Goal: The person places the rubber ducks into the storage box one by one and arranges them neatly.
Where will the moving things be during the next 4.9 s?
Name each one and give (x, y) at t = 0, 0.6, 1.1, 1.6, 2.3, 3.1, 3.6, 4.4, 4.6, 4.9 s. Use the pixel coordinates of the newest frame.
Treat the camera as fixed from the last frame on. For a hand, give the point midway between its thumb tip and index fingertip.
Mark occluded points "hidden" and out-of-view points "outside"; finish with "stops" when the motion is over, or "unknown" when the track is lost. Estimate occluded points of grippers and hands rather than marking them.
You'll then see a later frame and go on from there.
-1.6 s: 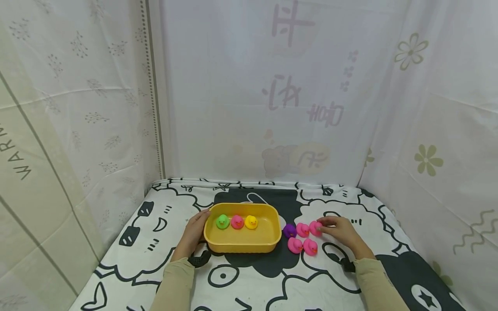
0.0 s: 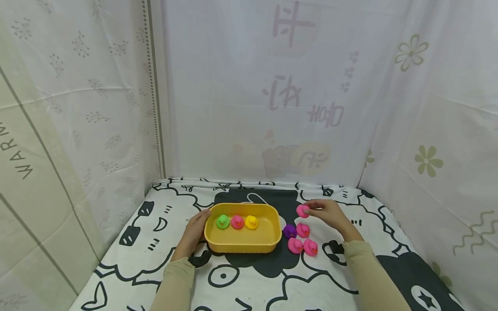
pink rubber duck: (303, 211) (287, 207) (275, 211) (266, 217) (264, 221) stops
right hand: (299, 209) (284, 205) (269, 208) (258, 215) (253, 222) (255, 222) (254, 219) (254, 218) (255, 217) (262, 214)

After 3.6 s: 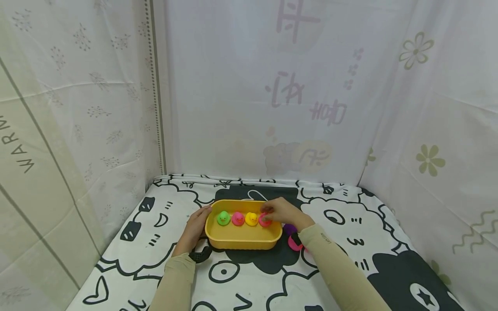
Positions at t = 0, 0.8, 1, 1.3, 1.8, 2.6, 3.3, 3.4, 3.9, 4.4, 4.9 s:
pink rubber duck: (303, 227) (303, 227) (303, 227) (303, 227) (303, 227) (303, 227) (303, 226) (303, 227) (304, 225) (300, 216) (292, 206)
right hand: (255, 217) (255, 215) (256, 214) (263, 211) (292, 211) (299, 225) (299, 225) (299, 225) (301, 223) (296, 215) (289, 205)

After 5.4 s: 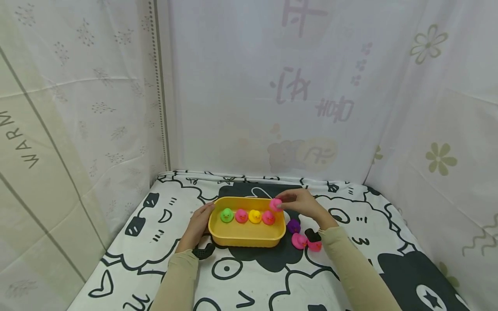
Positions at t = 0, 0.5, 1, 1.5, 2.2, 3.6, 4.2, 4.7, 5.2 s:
pink rubber duck: (276, 205) (251, 209) (234, 222) (230, 227) (225, 228) stops
right hand: (271, 204) (245, 209) (227, 220) (219, 225) (217, 226) (239, 211) (277, 211) (287, 220) (287, 226)

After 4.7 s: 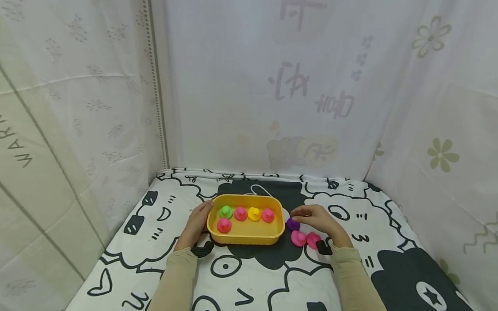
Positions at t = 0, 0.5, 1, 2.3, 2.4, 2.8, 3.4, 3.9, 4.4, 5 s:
purple rubber duck: (293, 224) (292, 223) (292, 223) (292, 223) (292, 222) (292, 220) (292, 210) (283, 201) (265, 206) (244, 216)
right hand: (286, 218) (287, 224) (287, 224) (287, 222) (287, 221) (287, 218) (287, 209) (278, 200) (257, 204) (237, 214)

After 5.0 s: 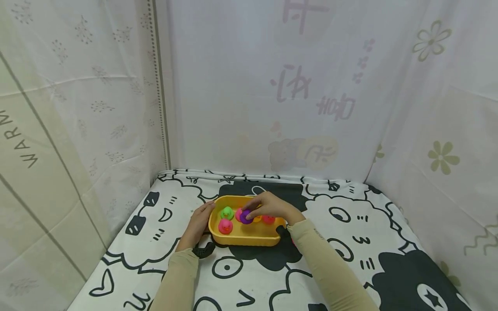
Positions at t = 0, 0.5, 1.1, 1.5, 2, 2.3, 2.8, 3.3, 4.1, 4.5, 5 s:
purple rubber duck: (246, 217) (242, 220) (242, 227) stops
right hand: (238, 215) (234, 218) (233, 225) (232, 225) (233, 225) (233, 224) (236, 220) (247, 219) (285, 213) (290, 223) (292, 229)

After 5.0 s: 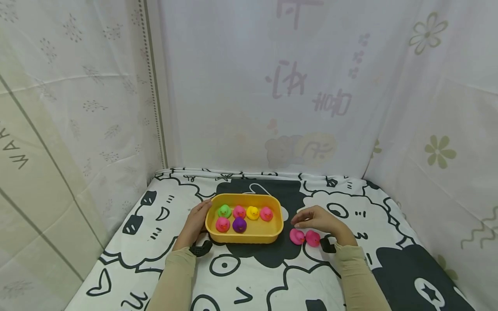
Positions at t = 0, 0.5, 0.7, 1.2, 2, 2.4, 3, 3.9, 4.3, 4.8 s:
pink rubber duck: (297, 236) (297, 236) (296, 236) (296, 236) (294, 233) (294, 232) (294, 227) (291, 211) (286, 207) (275, 206)
right hand: (289, 227) (290, 233) (291, 234) (292, 236) (289, 231) (289, 230) (288, 226) (288, 210) (282, 205) (270, 204)

